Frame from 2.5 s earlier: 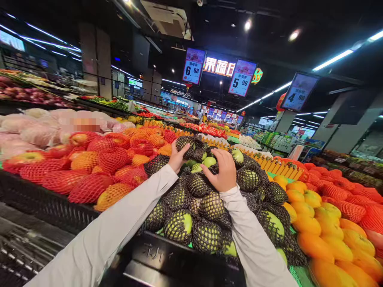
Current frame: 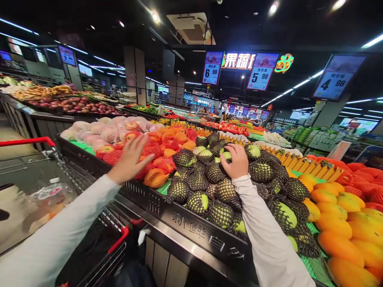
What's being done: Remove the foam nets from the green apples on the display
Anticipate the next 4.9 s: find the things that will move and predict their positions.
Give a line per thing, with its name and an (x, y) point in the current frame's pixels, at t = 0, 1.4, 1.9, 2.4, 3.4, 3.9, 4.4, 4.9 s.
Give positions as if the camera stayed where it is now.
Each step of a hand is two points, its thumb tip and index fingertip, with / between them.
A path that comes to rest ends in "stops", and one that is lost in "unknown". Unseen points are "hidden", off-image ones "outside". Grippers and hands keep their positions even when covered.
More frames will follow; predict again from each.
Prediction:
black foam net: hidden hidden hidden (133, 163) (222, 147) (224, 144) (226, 150) (229, 143)
right hand: (223, 153)/(224, 148) (220, 156)/(221, 159) (220, 156)/(221, 159) (220, 156)/(221, 159) (229, 153)/(228, 146) (226, 153)/(225, 147) (221, 153)/(226, 146) (232, 152)/(229, 149)

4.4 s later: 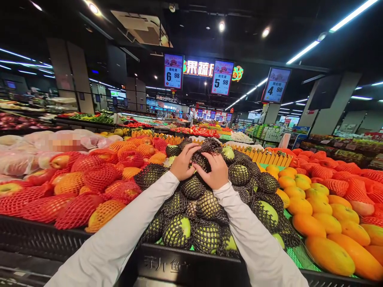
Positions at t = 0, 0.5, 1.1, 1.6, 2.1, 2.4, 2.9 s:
black foam net: (202, 159) (203, 150) (204, 156) (203, 149) (194, 149) (197, 150) (213, 151)
left hand: (193, 163)/(201, 148) (193, 155)/(194, 153) (196, 163)/(197, 150) (195, 157)/(197, 152) (196, 160)/(196, 159) (189, 154)/(191, 152) (202, 169)/(203, 169)
right hand: (197, 163)/(201, 154) (208, 159)/(204, 157) (217, 160)/(208, 155) (214, 159)/(208, 148) (206, 165)/(196, 158) (208, 160)/(206, 152) (209, 157)/(208, 157)

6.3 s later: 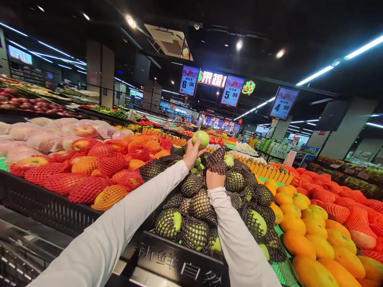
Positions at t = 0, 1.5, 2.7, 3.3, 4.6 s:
black foam net: (217, 161) (211, 161) (199, 158) (199, 158) (213, 160)
green apple: (201, 140) (205, 162) (200, 158) (199, 159) (213, 160)
left hand: (200, 139)/(198, 136) (207, 154)/(209, 155) (192, 145)/(200, 147) (192, 146)/(199, 148) (206, 152)/(204, 157)

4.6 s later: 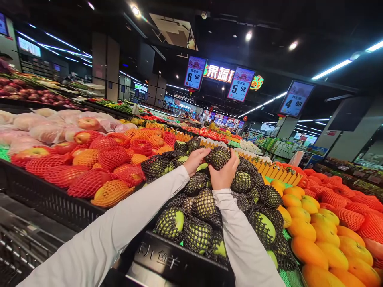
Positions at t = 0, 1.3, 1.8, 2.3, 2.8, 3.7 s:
left hand: (212, 149)/(210, 154) (201, 147)/(204, 150) (199, 165)/(198, 163) (195, 175)/(196, 173) (177, 156)/(177, 153) (204, 161)/(206, 158)
right hand: (214, 163)/(230, 148) (210, 159)/(223, 148) (210, 159)/(221, 148) (210, 160)/(217, 151) (209, 160)/(216, 153) (217, 159)/(215, 156)

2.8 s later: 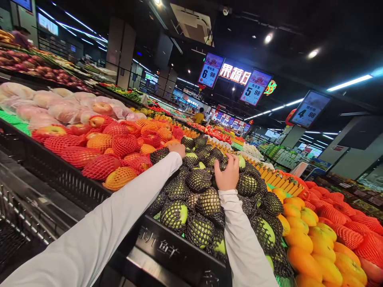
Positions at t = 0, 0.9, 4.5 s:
left hand: (184, 152)/(184, 149) (212, 160)/(215, 158) (198, 132)/(193, 134)
right hand: (218, 160)/(225, 154) (226, 160)/(224, 157) unknown

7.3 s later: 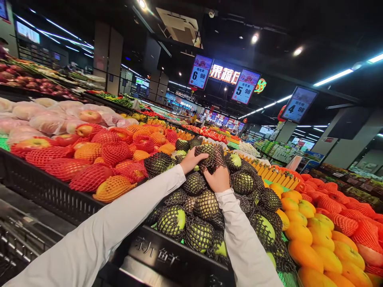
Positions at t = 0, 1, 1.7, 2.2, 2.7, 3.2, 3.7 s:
black foam net: (210, 157) hidden (181, 147) stops
green apple: (204, 155) hidden (181, 147) stops
right hand: (205, 167)/(208, 166) (200, 170)/(199, 172) stops

